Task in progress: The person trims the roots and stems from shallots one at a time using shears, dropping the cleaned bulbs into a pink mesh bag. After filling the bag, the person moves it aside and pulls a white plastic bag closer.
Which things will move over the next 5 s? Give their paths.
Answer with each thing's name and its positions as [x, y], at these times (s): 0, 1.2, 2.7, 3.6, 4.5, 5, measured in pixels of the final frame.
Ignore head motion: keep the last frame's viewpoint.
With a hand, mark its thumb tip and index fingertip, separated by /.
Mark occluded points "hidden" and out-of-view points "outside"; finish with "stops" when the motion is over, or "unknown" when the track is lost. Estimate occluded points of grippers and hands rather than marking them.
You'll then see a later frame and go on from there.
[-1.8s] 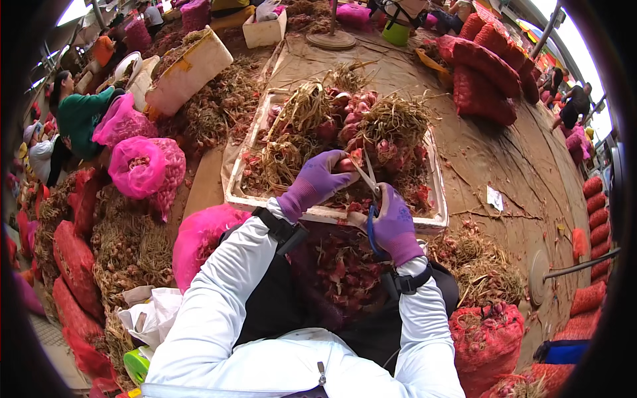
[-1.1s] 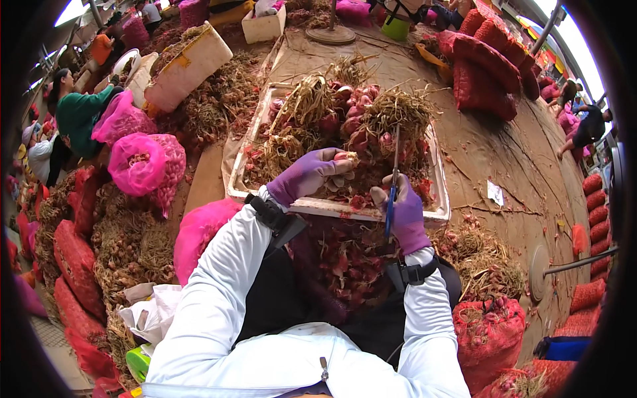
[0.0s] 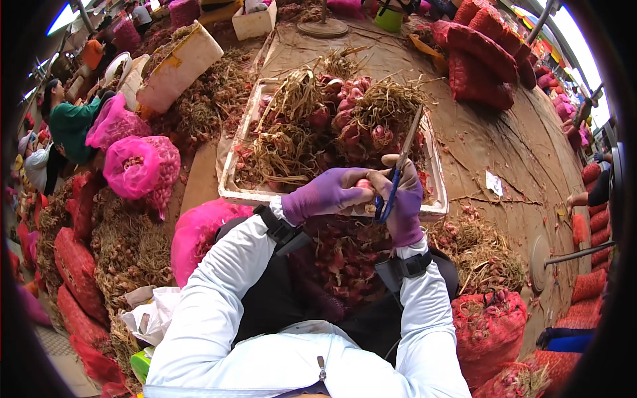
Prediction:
blue-handled shears: [399, 169] [368, 186] [390, 175] [408, 173] [400, 174] [354, 202]
red shallot with short stem: [364, 187] [336, 149] [362, 170] [354, 178] [363, 185] [323, 139]
left hand: [373, 195]/[385, 184] [345, 159]/[351, 153] [366, 181]/[374, 166] [361, 193]/[366, 176] [365, 199]/[368, 174] [336, 151]/[333, 129]
right hand: [375, 174]/[384, 160] [346, 207]/[372, 176] [368, 182]/[376, 170] [388, 169]/[395, 165] [380, 179]/[390, 165] [351, 212]/[336, 205]

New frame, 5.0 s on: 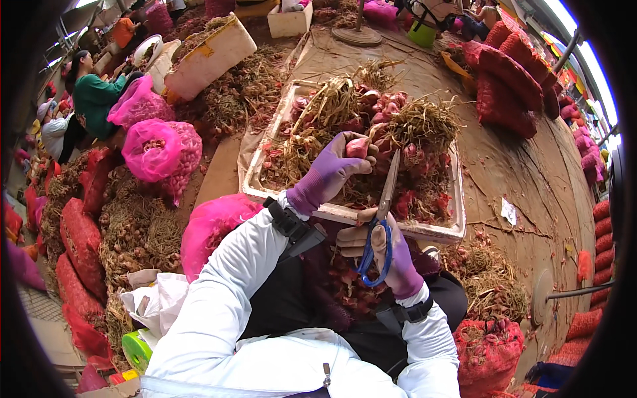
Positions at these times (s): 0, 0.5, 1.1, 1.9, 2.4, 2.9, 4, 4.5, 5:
blue-handled shears: [381, 216] [379, 214] [378, 213] [435, 202] [404, 202] [427, 194] [399, 201] [396, 201] [421, 191]
red shallot with short stem: [356, 149] [360, 154] [359, 154] [376, 190] [378, 201] [390, 198] [380, 169] stops
left hand: [368, 164]/[367, 140] [368, 171]/[372, 147] [369, 170]/[370, 147] [373, 205]/[384, 190] [370, 216]/[401, 198] [389, 217]/[401, 176] [377, 169]/[387, 161] [377, 165]/[385, 159] [372, 162]/[389, 162]
right hand: [378, 227]/[362, 216] [409, 216]/[357, 217] [420, 213]/[356, 221] [411, 196]/[424, 179] [392, 201]/[397, 184] [403, 199]/[414, 184] [382, 203]/[395, 193] [369, 216]/[400, 189] [395, 194]/[409, 181]

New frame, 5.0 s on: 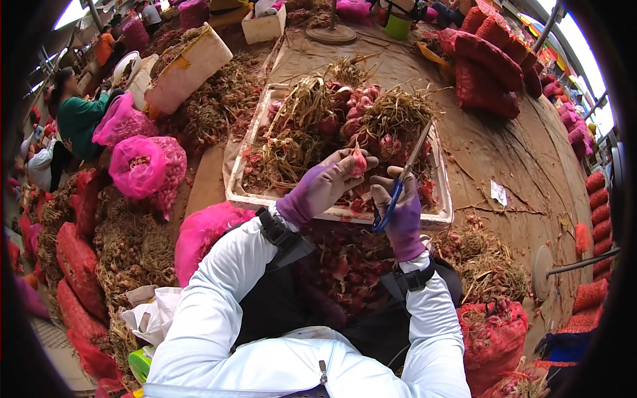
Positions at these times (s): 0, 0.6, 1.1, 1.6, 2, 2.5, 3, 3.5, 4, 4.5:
blue-handled shears: [401, 180] [378, 179] [375, 164] [427, 243] [417, 254] [442, 288] [456, 276] [452, 264] [396, 246] [387, 244]
red shallot with loose skin and forked stem: hidden hidden hidden hidden hidden hidden hidden [356, 252] [373, 252] [367, 257]
left hand: [348, 156]/[365, 155] [203, 215]/[204, 218] [199, 213]/[192, 200] [335, 282]/[343, 265] [340, 259]/[335, 249] [326, 253]/[345, 243] [347, 276]/[353, 266] [353, 242]/[361, 241] [351, 257]/[355, 236] [361, 258]/[366, 244]
right hand: [374, 185]/[388, 171] [363, 197]/[386, 172] [371, 179]/[377, 159] [406, 248]/[429, 238] [400, 262]/[407, 256] [424, 301]/[429, 281] [441, 289]/[450, 268] [435, 270]/[447, 248] [376, 253]/[386, 237] [371, 255]/[380, 240]

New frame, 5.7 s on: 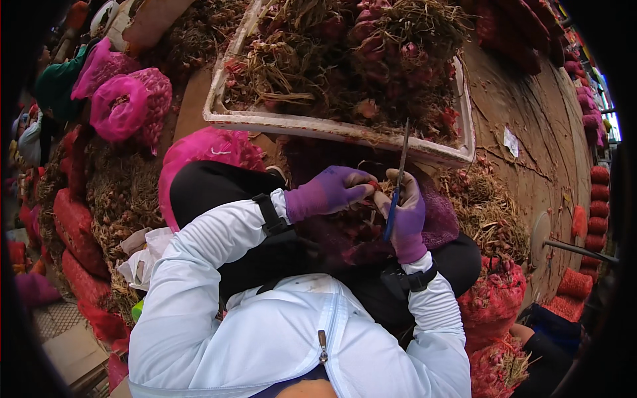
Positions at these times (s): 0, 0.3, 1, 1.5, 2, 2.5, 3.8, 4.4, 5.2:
blue-handled shears: [398, 184] [409, 182] [410, 184] [413, 182] [433, 185] [420, 187] [399, 188] [406, 182] [375, 204]
red shallot with loose skin and forked stem: [373, 187] [375, 188] [374, 188] [374, 188] [384, 176] [378, 183] [377, 194] [374, 180] [350, 132]
left hand: [371, 190]/[375, 184] [365, 180]/[373, 175] [362, 189]/[364, 183] [371, 186]/[377, 180] [374, 196]/[383, 183] [372, 187]/[380, 172] [366, 202]/[373, 193] [369, 189]/[379, 178] [350, 149]/[359, 129]
right hand: [376, 195]/[389, 173] [382, 191]/[397, 170] [385, 191]/[401, 171] [384, 194]/[399, 174] [401, 187]/[419, 169] [390, 196]/[408, 174] [384, 189]/[392, 174] [381, 186]/[395, 170] [368, 218]/[356, 209]

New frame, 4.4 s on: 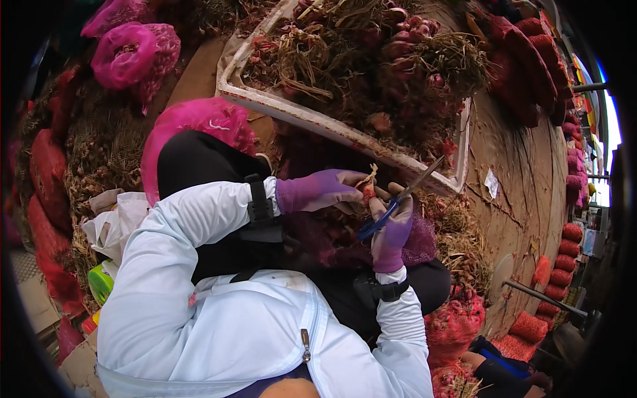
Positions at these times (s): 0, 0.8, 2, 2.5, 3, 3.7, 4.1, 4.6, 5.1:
blue-handled shears: [398, 199] [369, 213] [410, 186] [412, 189] [403, 192] [425, 190] [421, 189] [430, 168] [427, 130]
red shallot with loose skin and forked stem: [368, 190] [363, 140] [373, 179] [370, 181] [370, 188] [369, 201] [371, 188] hidden hidden
left hand: [363, 198]/[373, 189] [361, 156]/[370, 139] [365, 193]/[380, 184] [368, 191]/[373, 190] [366, 195]/[369, 199] [363, 214]/[375, 207] [362, 202]/[375, 194] [355, 100]/[369, 77] [369, 88]/[375, 78]
right hand: [374, 198]/[390, 185] [362, 225]/[348, 214] [382, 192]/[401, 179] [386, 190]/[402, 176] [383, 192]/[397, 179] [404, 189]/[415, 178] [398, 190]/[409, 177] [414, 161]/[437, 143] [408, 131]/[429, 107]

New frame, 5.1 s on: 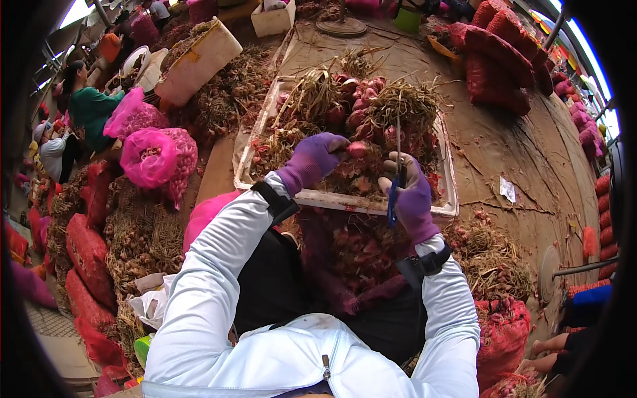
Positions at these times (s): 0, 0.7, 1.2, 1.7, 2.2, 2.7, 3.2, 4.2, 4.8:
blue-handled shears: [397, 174] [414, 171] [399, 186] [426, 188] [429, 181] [424, 179] [432, 179] [417, 175] [406, 187]
red shallot with long dry stem: [357, 149] [393, 156] [385, 180] [394, 186] [394, 186] [395, 184] [385, 183] [371, 176] [376, 184]
left hand: [346, 157]/[348, 147] [380, 167]/[378, 144] [380, 194]/[386, 163] [385, 200]/[399, 172] [391, 201]/[394, 178] [383, 191]/[389, 176] [371, 179]/[379, 165] [362, 161]/[371, 159] [377, 180]/[380, 181]
right hand: [382, 181]/[393, 155] [398, 174]/[408, 162] [385, 195]/[392, 172] [407, 193]/[405, 185] [405, 192]/[410, 178] [399, 188]/[406, 175] [412, 182]/[419, 171] [394, 188]/[406, 166] [383, 192]/[397, 173]

